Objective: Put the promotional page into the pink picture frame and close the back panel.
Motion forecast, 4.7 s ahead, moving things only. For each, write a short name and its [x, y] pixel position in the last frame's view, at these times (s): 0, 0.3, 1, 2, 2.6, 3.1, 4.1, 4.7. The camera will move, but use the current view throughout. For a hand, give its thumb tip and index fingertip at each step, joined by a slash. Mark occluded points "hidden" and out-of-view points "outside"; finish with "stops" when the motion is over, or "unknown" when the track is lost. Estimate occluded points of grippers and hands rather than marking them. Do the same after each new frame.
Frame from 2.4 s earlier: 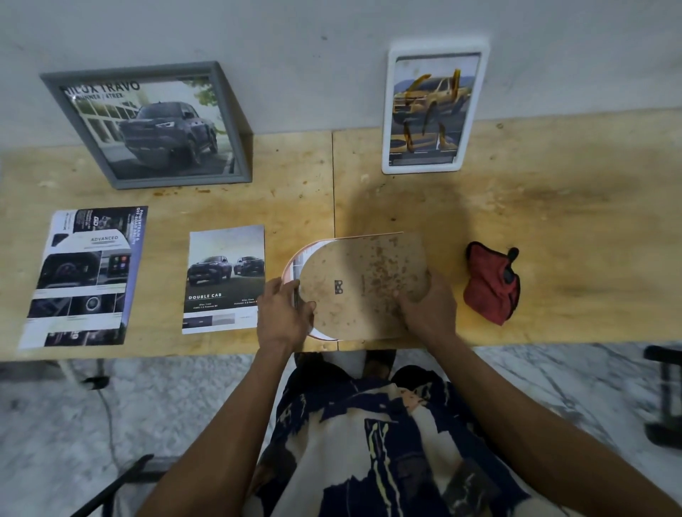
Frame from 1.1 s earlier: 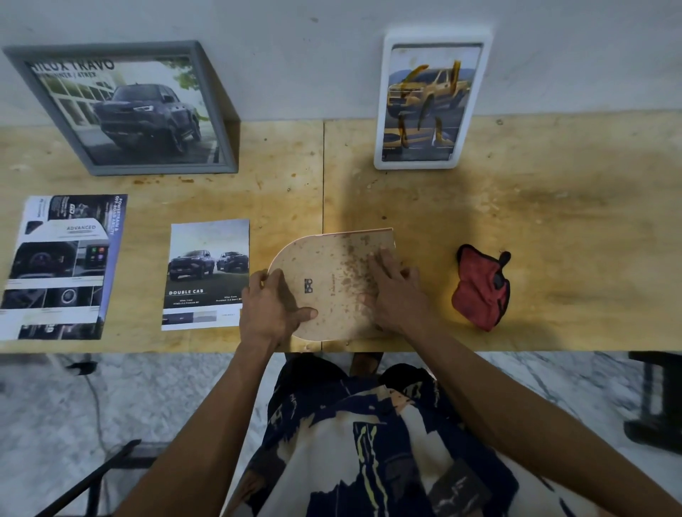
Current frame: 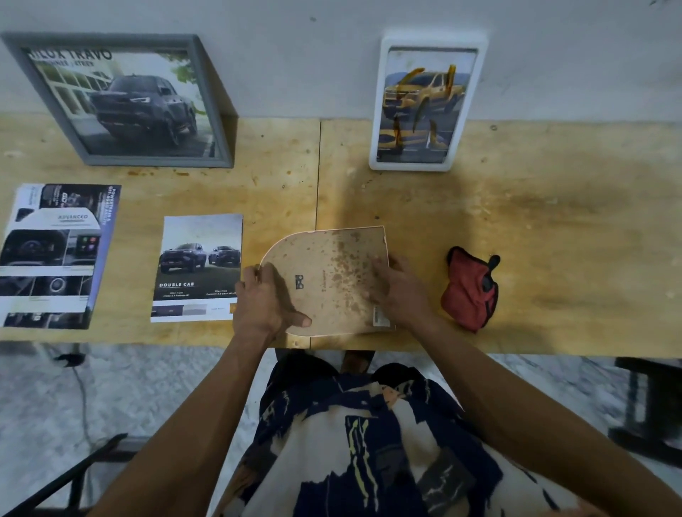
pink arched picture frame: [323, 281] [322, 283] [321, 284] [324, 280] [322, 275] [297, 245] [324, 268] [330, 260]
left hand: [311, 325]/[272, 274] [311, 326]/[272, 272] [316, 326]/[303, 262] [287, 299]/[261, 282] [266, 279]/[259, 273] [219, 226]/[232, 234] [291, 296]/[281, 282] [294, 286]/[283, 274]
right hand: [367, 292]/[375, 258] [371, 304]/[378, 264] [344, 302]/[353, 254] [335, 336]/[346, 270] [343, 324]/[337, 295] [347, 261]/[353, 230] [362, 281]/[367, 276] [369, 284]/[376, 270]

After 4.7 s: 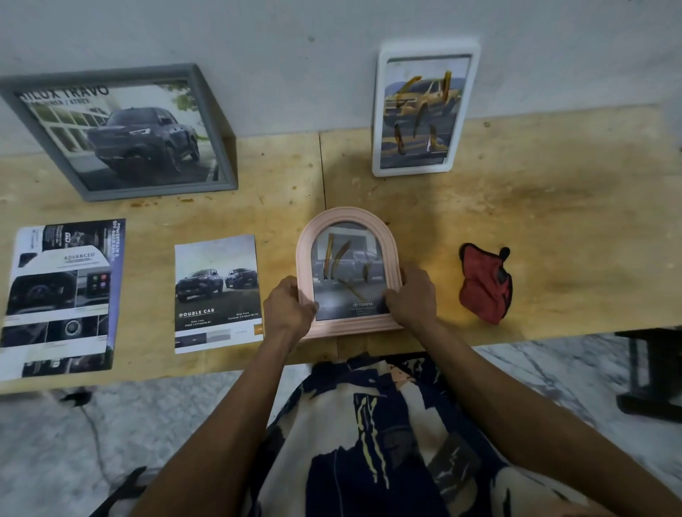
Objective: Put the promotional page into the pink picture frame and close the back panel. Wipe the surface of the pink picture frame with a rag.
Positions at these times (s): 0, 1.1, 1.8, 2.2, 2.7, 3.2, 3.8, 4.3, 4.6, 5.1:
red rag: [486, 282] [487, 272] [375, 235] [355, 236] [322, 251] [331, 300] [337, 252] [351, 291] [362, 229] [313, 257]
left hand: [316, 303]/[303, 292] [319, 307]/[301, 289] [309, 282]/[300, 261] [309, 285]/[299, 262] stops
right hand: [389, 292]/[393, 277] [466, 287]/[474, 262] [378, 236]/[383, 224] [357, 246]/[362, 232] [328, 262]/[319, 246] [335, 316]/[329, 310] [348, 265]/[345, 257] [362, 288]/[351, 277] [361, 242]/[361, 234] [314, 277]/[315, 263]

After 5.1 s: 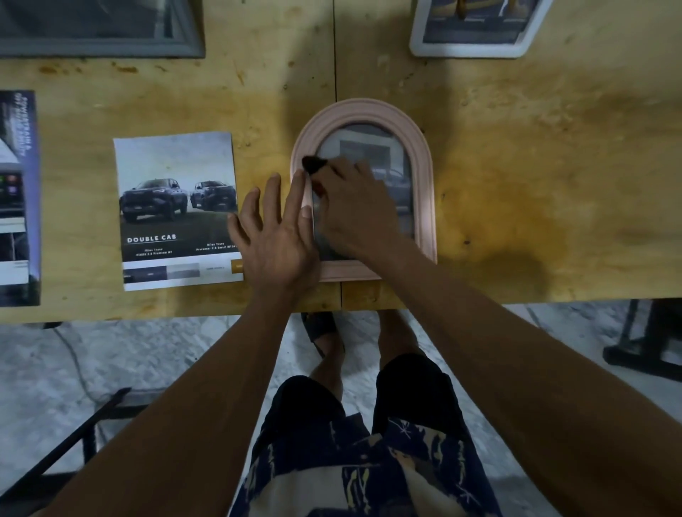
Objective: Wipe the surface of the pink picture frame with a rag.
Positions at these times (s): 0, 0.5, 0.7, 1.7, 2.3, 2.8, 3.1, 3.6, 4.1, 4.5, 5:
pink arched picture frame: [362, 192] [362, 190] [362, 191] [362, 192] [363, 194] [362, 193] [363, 195] [367, 197] [369, 196] [369, 193] [358, 177]
red rag: [317, 168] [378, 169] [317, 184] [343, 246] [425, 252] [485, 239] [475, 171] [513, 192] [511, 211] stops
left hand: [301, 208]/[293, 175] [301, 206]/[293, 172] [299, 206]/[291, 173] [298, 207]/[294, 174] [299, 208]/[292, 174] [298, 208]/[291, 174] [298, 209]/[290, 174] [304, 210]/[296, 174] [303, 204]/[287, 190] [299, 199]/[297, 207] [282, 184]/[282, 190]
right hand: [317, 197]/[318, 178] [376, 211]/[380, 174] [326, 222]/[317, 196] [362, 257]/[355, 253] [403, 256]/[405, 265] [402, 223]/[410, 240] [492, 174]/[483, 176] [479, 234]/[492, 186] [434, 214]/[441, 202] [426, 198]/[425, 201] [438, 175]/[435, 180]

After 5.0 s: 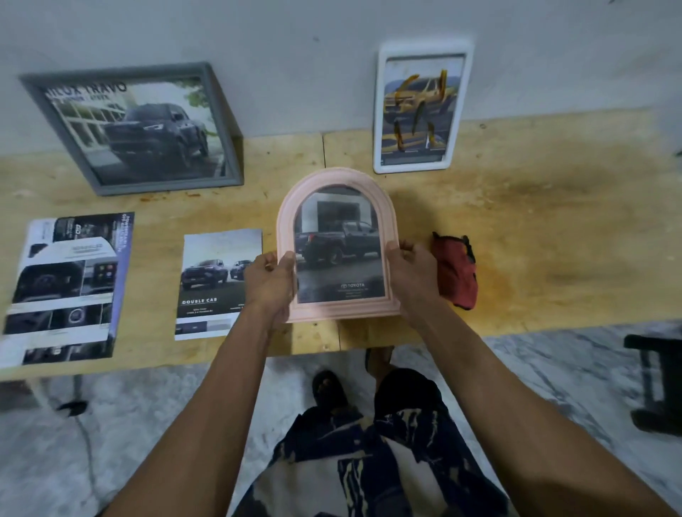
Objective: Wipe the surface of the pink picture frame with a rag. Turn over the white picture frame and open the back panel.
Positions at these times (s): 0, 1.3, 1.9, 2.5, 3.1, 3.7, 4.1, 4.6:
pink arched picture frame: [338, 245] [293, 126] [298, 108] stops
white picture frame: [420, 109] [420, 109] [420, 109] [420, 109] [420, 109] [420, 109] [415, 106] [433, 118]
promotional page with yellow truck: [420, 109] [420, 109] [420, 109] [420, 109] [420, 109] [420, 109] [417, 104] [436, 116]
left hand: [290, 254]/[290, 259] [247, 147]/[237, 141] [260, 123]/[248, 123] [260, 125]/[248, 124] [284, 160]/[267, 156] [367, 134]/[364, 133] [380, 122]/[379, 118] [392, 129]/[400, 139]
right hand: [390, 241]/[390, 244] [347, 146]/[353, 122] [346, 130]/[353, 117] [345, 138]/[353, 122] [360, 163]/[366, 154] [467, 142]/[467, 134] [463, 119]/[462, 104] [486, 119]/[470, 117]

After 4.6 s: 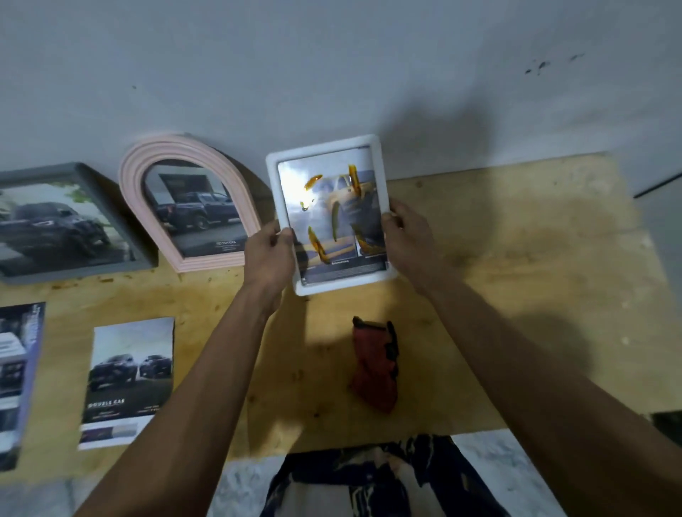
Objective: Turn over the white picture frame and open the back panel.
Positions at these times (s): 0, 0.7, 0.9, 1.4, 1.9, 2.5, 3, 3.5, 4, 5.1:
white picture frame: [332, 214] [213, 387] [176, 430] [189, 458] [239, 398] [247, 387] [254, 385] [254, 384] [252, 385] [247, 386]
rectangular back panel with stand: hidden hidden hidden [185, 436] [239, 393] [247, 386] [254, 384] [253, 383] [251, 383] [243, 386]
promotional page with yellow truck: [332, 214] [211, 390] [175, 432] hidden hidden hidden hidden hidden hidden hidden
left hand: [285, 230]/[297, 239] [180, 415]/[192, 411] [131, 440]/[157, 439] [112, 440]/[112, 444] [187, 424]/[191, 403] [219, 384]/[190, 356] [215, 355]/[191, 341] [204, 347]/[191, 346] [205, 347]/[188, 347] [220, 399]/[188, 375]
right hand: [390, 215]/[374, 209] [294, 398]/[296, 379] [262, 457]/[264, 421] [275, 459]/[255, 432] [302, 407]/[298, 387] [276, 411]/[297, 365] [284, 408]/[304, 361] [286, 404]/[310, 356] [288, 404]/[310, 357] [276, 415]/[301, 367]

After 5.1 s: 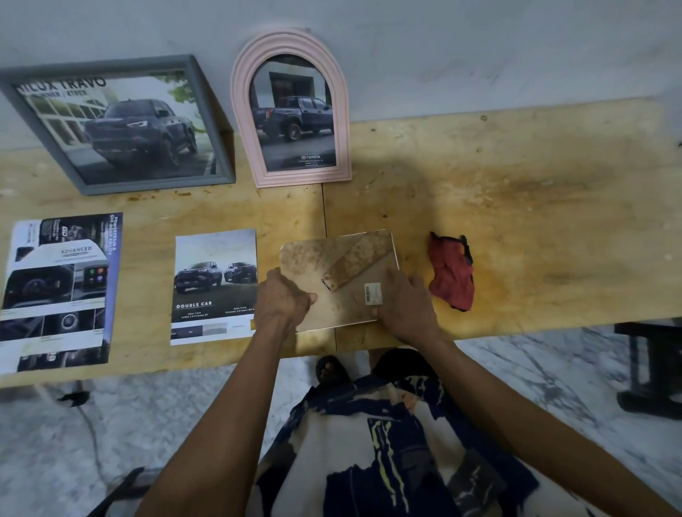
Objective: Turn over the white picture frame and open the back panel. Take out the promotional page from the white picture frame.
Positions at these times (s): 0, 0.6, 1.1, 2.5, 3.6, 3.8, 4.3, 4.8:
white picture frame: [341, 282] [384, 272] [384, 271] [349, 278] [349, 278] [349, 278] [341, 280] [339, 281]
rectangular back panel with stand: [339, 281] [324, 284] [318, 287] [440, 194] [441, 189] stops
promotional page with yellow truck: hidden [381, 260] [381, 260] [381, 260] [381, 260] [381, 260] [342, 274] [331, 284]
left hand: [317, 294]/[280, 276] [295, 301]/[279, 291] [290, 304]/[274, 297] [403, 207]/[400, 192] [415, 201]/[388, 186] [371, 227]/[350, 215] [303, 267]/[283, 250] [300, 267]/[295, 255]
right hand: [369, 309]/[388, 270] [386, 296]/[392, 269] [387, 295]/[393, 270] [495, 193]/[494, 194] [478, 196]/[488, 176] [431, 220]/[430, 196] [377, 289]/[381, 249] [374, 301]/[381, 257]

